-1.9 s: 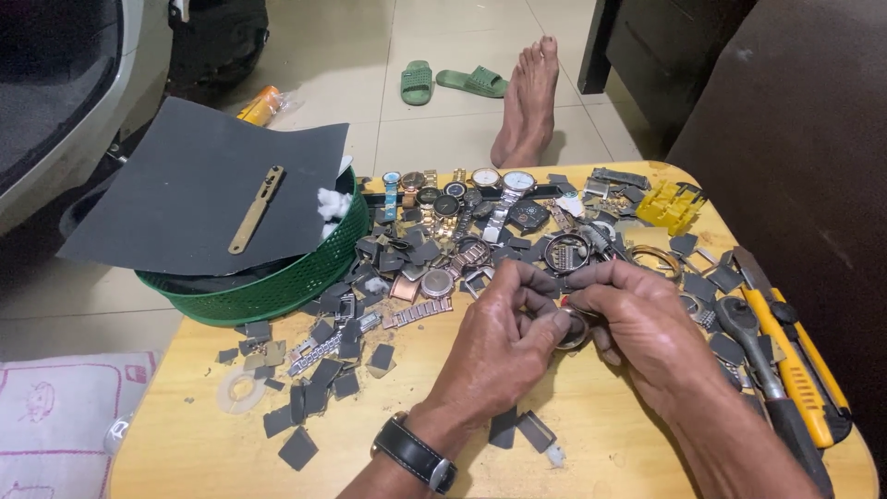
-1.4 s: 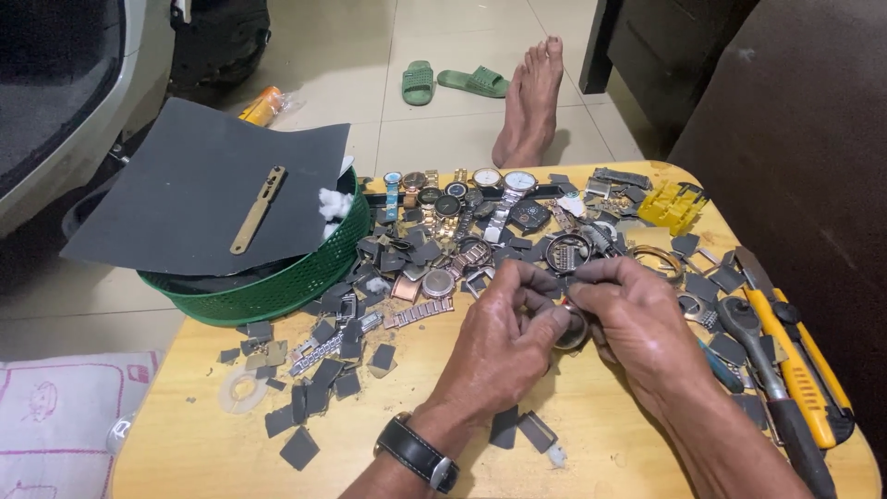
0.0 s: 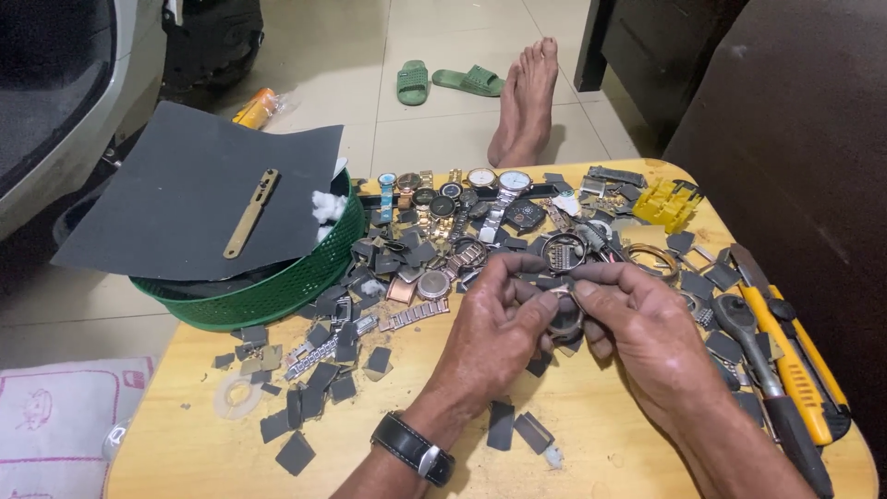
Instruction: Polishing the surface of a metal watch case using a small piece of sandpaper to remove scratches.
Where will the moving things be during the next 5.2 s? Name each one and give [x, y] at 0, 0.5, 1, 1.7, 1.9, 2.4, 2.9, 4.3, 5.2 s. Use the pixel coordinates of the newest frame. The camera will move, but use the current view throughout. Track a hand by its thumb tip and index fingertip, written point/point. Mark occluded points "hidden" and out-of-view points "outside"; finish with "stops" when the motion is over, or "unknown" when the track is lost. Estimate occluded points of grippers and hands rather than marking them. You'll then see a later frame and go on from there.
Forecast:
round metal watch case: [564, 313] [579, 312] [578, 319] [576, 314] [577, 314] [577, 308] [580, 313] [579, 309] [585, 317]
small dark sandpaper piece: [559, 283] [577, 280] [575, 284] [576, 282] [577, 283] stops
left hand: [553, 304]/[542, 263] [570, 317]/[563, 279] [568, 320]/[562, 297] [567, 317]/[562, 291] [566, 319]/[562, 291] [567, 313]/[561, 288] [568, 317]/[564, 295] [568, 313]/[567, 292] [577, 320]/[581, 300]
right hand: [587, 292]/[579, 277] [599, 283]/[590, 278] [593, 287]/[588, 271] [597, 283]/[588, 271] [600, 284]/[589, 272] [601, 285]/[590, 271] [598, 281]/[587, 269] [601, 282]/[590, 290] [606, 283]/[594, 272]

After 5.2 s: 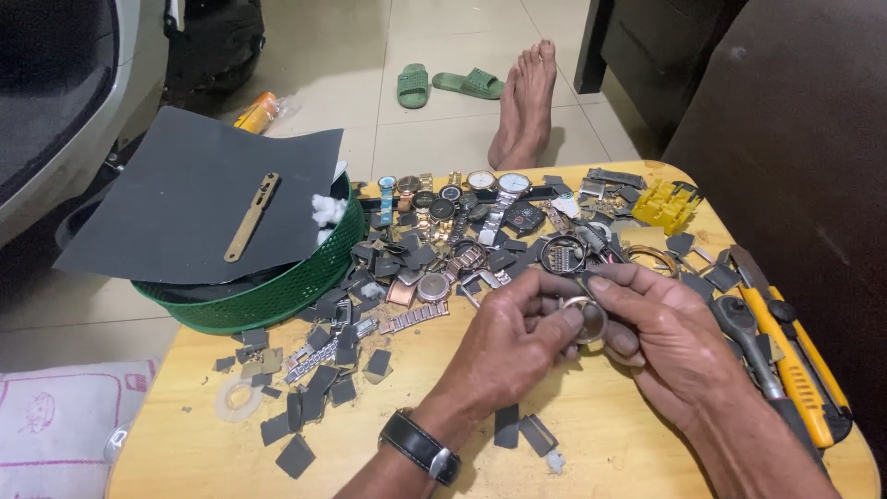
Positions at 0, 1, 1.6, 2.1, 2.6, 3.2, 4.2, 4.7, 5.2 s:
round metal watch case: [585, 319] [571, 298] [567, 294] [578, 310] [566, 309] [568, 309] [575, 305] [563, 297] [572, 310]
small dark sandpaper piece: [583, 283] [589, 280] [590, 285] [581, 284] [566, 290] [578, 289] [585, 281] [583, 290] [578, 280]
left hand: [577, 322]/[581, 302] [567, 308]/[555, 271] [563, 298]/[555, 266] [576, 320]/[574, 294] [572, 320]/[564, 280] [567, 319]/[563, 279] [565, 310]/[558, 281] [554, 297]/[547, 272] [558, 302]/[556, 285]

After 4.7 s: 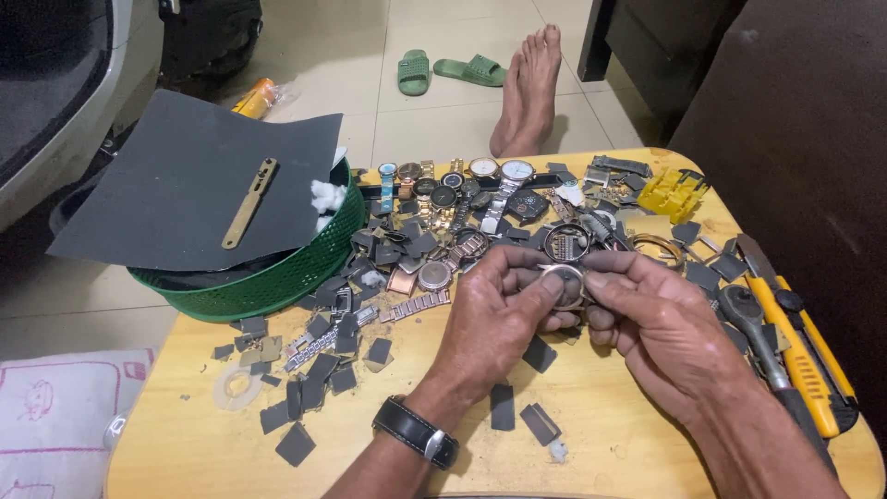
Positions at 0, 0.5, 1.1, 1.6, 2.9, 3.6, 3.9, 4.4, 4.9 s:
round metal watch case: [564, 287] [574, 300] [570, 296] [570, 302] [514, 261] [521, 265] [526, 268] [539, 279] [526, 286]
small dark sandpaper piece: [585, 280] [579, 270] [576, 281] [567, 277] hidden hidden hidden hidden hidden
small dark sandpaper piece: hidden hidden hidden hidden hidden [578, 290] [582, 287] [581, 289] [586, 268]
left hand: [556, 287]/[549, 262] [560, 292]/[557, 275] [558, 302]/[558, 269] [563, 309]/[566, 278] [510, 268]/[506, 239] [520, 271]/[514, 241] [524, 273]/[522, 244] [537, 282]/[541, 249] [549, 274]/[553, 279]
right hand: [600, 280]/[590, 260] [597, 272]/[593, 263] [594, 282]/[589, 269] [585, 278]/[579, 273] [599, 294]/[593, 277] [592, 303]/[590, 293] [597, 300]/[607, 301] [593, 284]/[601, 269] [599, 277]/[602, 263]

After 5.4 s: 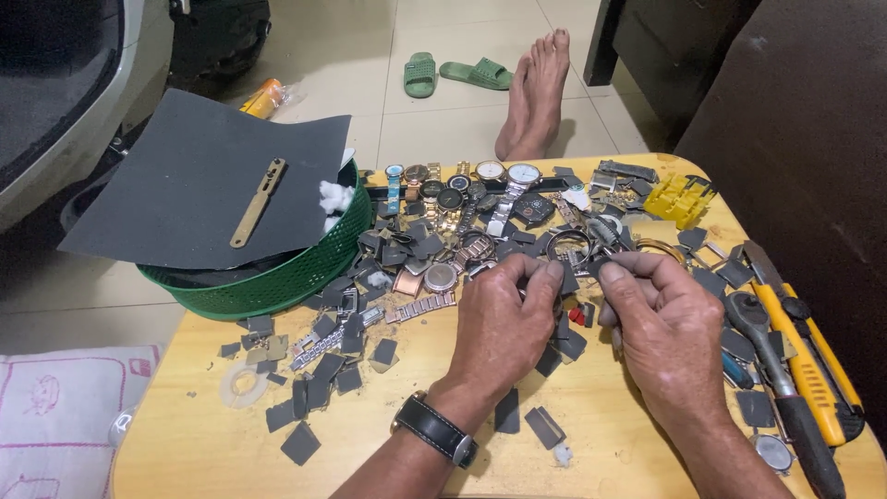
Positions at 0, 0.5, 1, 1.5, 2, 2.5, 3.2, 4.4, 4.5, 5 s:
round metal watch case: [528, 291] [531, 288] [548, 281] [574, 293] [579, 301] [574, 301] [576, 298] [580, 301] [576, 297] [586, 306]
small dark sandpaper piece: [600, 269] [571, 281] [577, 282] [591, 279] [587, 282] [579, 280] [583, 283] [589, 283] [592, 283] [592, 276]
left hand: [554, 271]/[558, 289] [550, 268]/[554, 287] [546, 277]/[553, 252] [562, 292]/[572, 270] [570, 304]/[576, 279] [570, 304]/[573, 276] [568, 308]/[562, 259] [566, 301]/[556, 261] [563, 298]/[553, 260] [567, 299]/[564, 271]
right hand: [610, 279]/[613, 264] [591, 284]/[587, 280] [592, 292]/[587, 275] [605, 281]/[607, 265] [606, 284]/[599, 261] [592, 286]/[589, 281] [597, 286]/[590, 270] [606, 288]/[603, 261] [611, 291]/[605, 260] [615, 284]/[614, 264]

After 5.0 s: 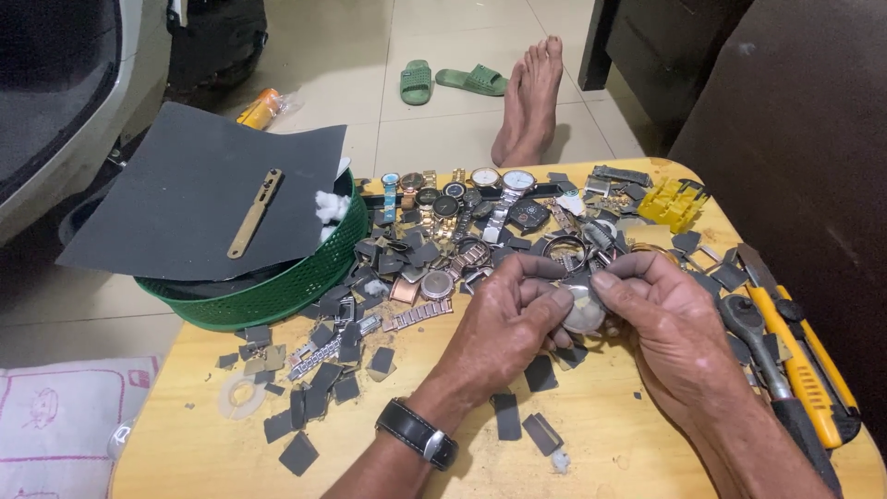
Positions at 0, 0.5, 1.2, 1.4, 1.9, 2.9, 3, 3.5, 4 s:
small dark sandpaper piece: [588, 279] [603, 269] [592, 272] [588, 280] [584, 282] [579, 283] [580, 282] [581, 279] [599, 295]
left hand: [563, 301]/[559, 274] [586, 314]/[579, 298] [577, 312]/[581, 300] [577, 313]/[582, 298] [580, 316]/[587, 308] [571, 312]/[576, 306] [584, 321]/[587, 319] [578, 314]/[583, 308] [562, 291]/[564, 288]

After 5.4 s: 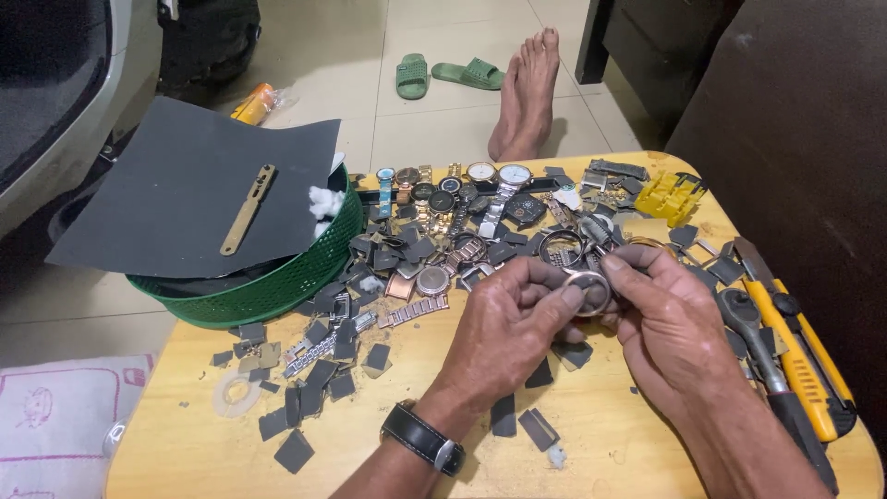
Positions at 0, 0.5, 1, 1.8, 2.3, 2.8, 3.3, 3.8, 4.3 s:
round metal watch case: [588, 292] [584, 296] [591, 310] [593, 312] [583, 300] [574, 291] [580, 293] [584, 296] [573, 288]
small dark sandpaper piece: [603, 266] [595, 269] [582, 276] [582, 274] [582, 276] [592, 280] [597, 272] stops
left hand: [573, 304]/[570, 286] [572, 302]/[570, 288] [585, 313]/[586, 305] [586, 315]/[586, 310] [574, 303]/[579, 296] [563, 292]/[561, 279] [573, 307]/[566, 283] [582, 313]/[575, 295] [569, 298]/[562, 274]
right hand: [616, 267]/[610, 251] [611, 271]/[605, 255] [599, 278]/[598, 263] [598, 276]/[596, 262] [599, 279]/[591, 257] [602, 276]/[597, 257] [612, 276]/[610, 258] stops

